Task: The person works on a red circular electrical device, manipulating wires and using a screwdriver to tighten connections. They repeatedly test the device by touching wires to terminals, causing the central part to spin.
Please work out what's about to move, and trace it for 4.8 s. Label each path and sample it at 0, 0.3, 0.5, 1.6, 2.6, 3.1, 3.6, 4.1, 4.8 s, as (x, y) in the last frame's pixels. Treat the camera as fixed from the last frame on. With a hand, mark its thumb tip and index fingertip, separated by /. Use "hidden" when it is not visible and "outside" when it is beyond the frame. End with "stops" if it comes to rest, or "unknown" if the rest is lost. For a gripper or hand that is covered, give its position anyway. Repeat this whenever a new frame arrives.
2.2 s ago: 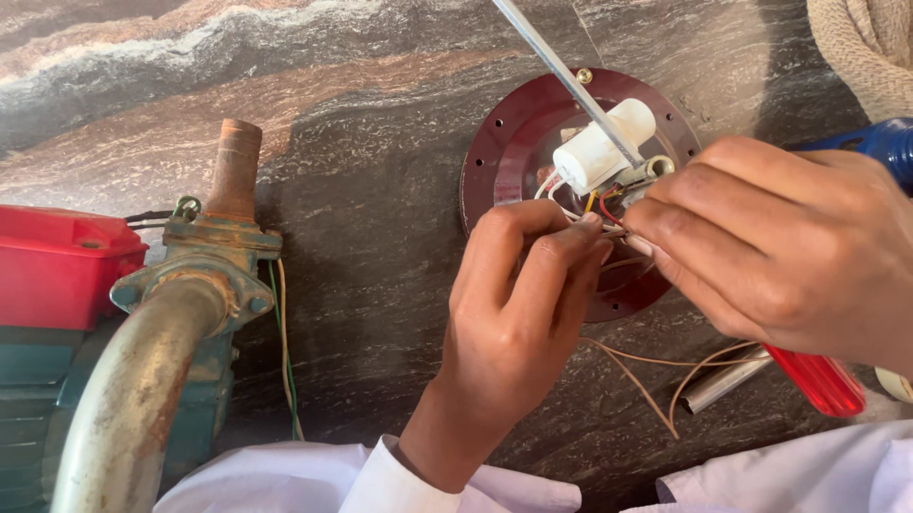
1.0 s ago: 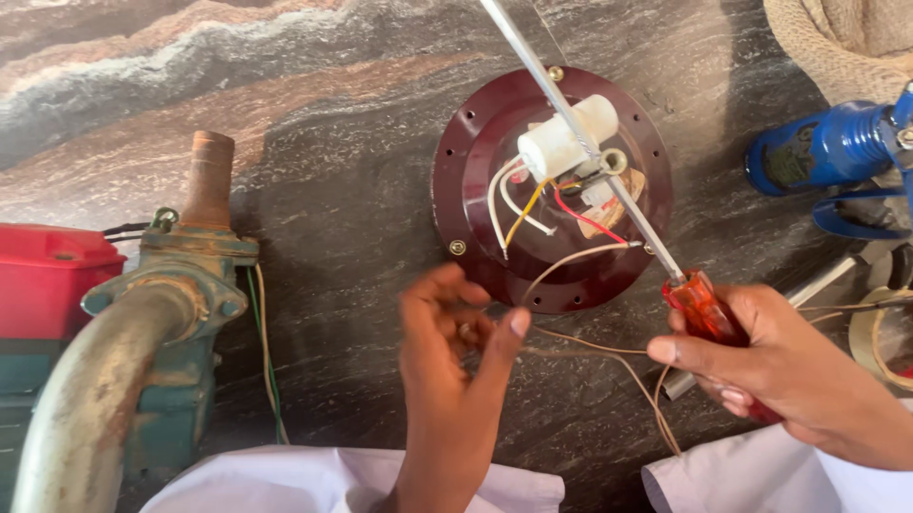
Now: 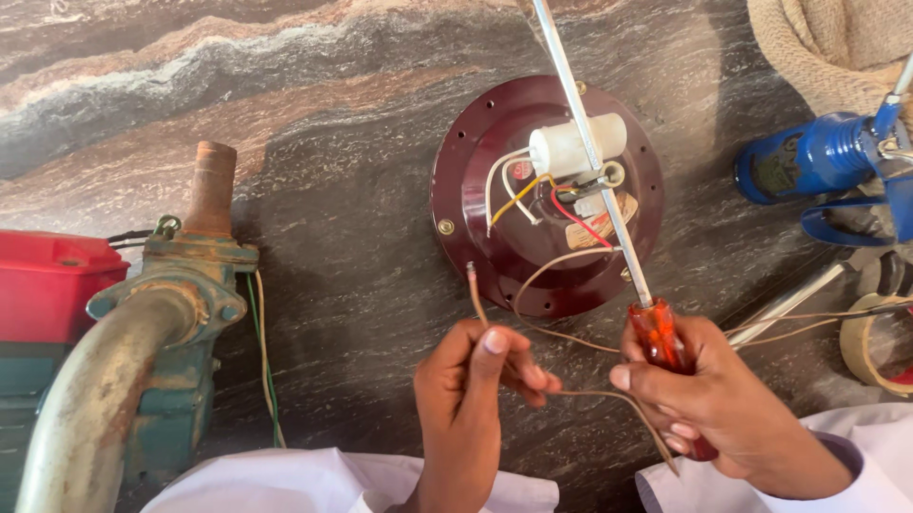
red-handled long screwdriver: (633, 269) (623, 269) (627, 269) (653, 284) (648, 271) (645, 273) (651, 267) (661, 262) (657, 257)
maroon round fan motor with capacitor: (548, 195) (547, 191) (551, 190) (564, 206) (554, 198) (550, 202) (550, 202) (556, 187) (544, 192)
thin tan wire with bare tip: (553, 392) (540, 398) (504, 332) (541, 317) (537, 310) (523, 304) (516, 321) (527, 304) (520, 294)
left hand: (494, 332)/(525, 355) (471, 334)/(504, 357) (514, 348)/(543, 372) (567, 315)/(590, 347) (555, 318)/(593, 358) (546, 311)/(584, 353) (536, 327)/(578, 365) (551, 303)/(588, 349) (551, 288)/(592, 332)
right hand: (618, 379)/(645, 375) (603, 382)/(627, 377) (605, 385)/(626, 375) (616, 401)/(642, 394) (626, 397)/(653, 393) (624, 399)/(653, 396) (631, 391)/(657, 388) (638, 387)/(670, 381) (644, 385)/(666, 377)

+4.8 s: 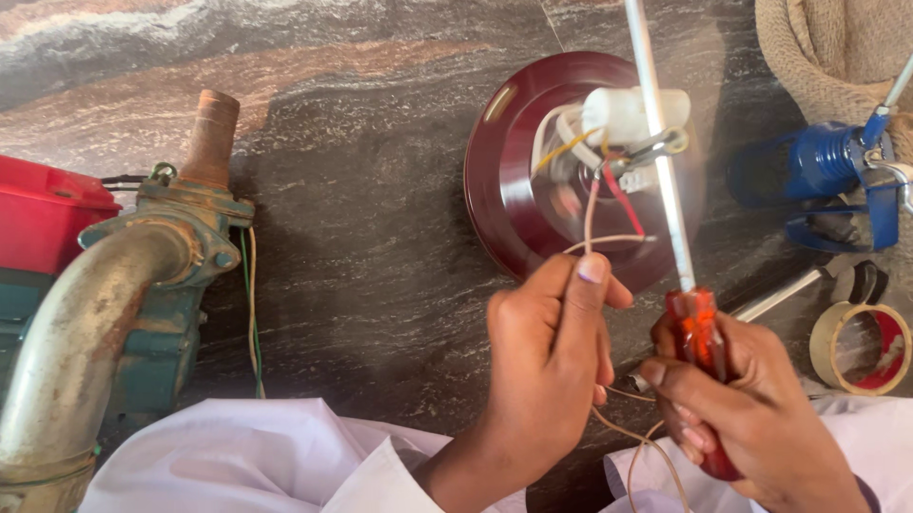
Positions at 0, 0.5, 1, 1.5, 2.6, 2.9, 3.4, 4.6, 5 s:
red-handled long screwdriver: (680, 254) (690, 259) (677, 259) (697, 251) (710, 246) (711, 246) (693, 246) (707, 241) (709, 242)
maroon round fan motor with capacitor: (585, 174) (604, 177) (574, 175) (602, 165) (599, 163) (598, 161) (577, 164) (594, 161) (596, 163)
thin tan wire with bare tip: (588, 245) (593, 237) (602, 242) (593, 242) (593, 221) (591, 219) (580, 221) stops
left hand: (594, 259)/(624, 309) (599, 254)/(625, 311) (611, 262)/(635, 316) (600, 257)/(628, 312) (600, 238)/(628, 296) (599, 237)/(628, 294) (588, 235)/(621, 295) (596, 240)/(630, 295) (588, 243)/(625, 292)
right hand: (652, 376)/(674, 370) (660, 381)/(677, 369) (649, 388)/(671, 372) (664, 371)/(692, 367) (680, 374)/(705, 364) (681, 374)/(704, 362) (671, 373)/(700, 364) (683, 369)/(705, 356) (686, 369)/(702, 354)

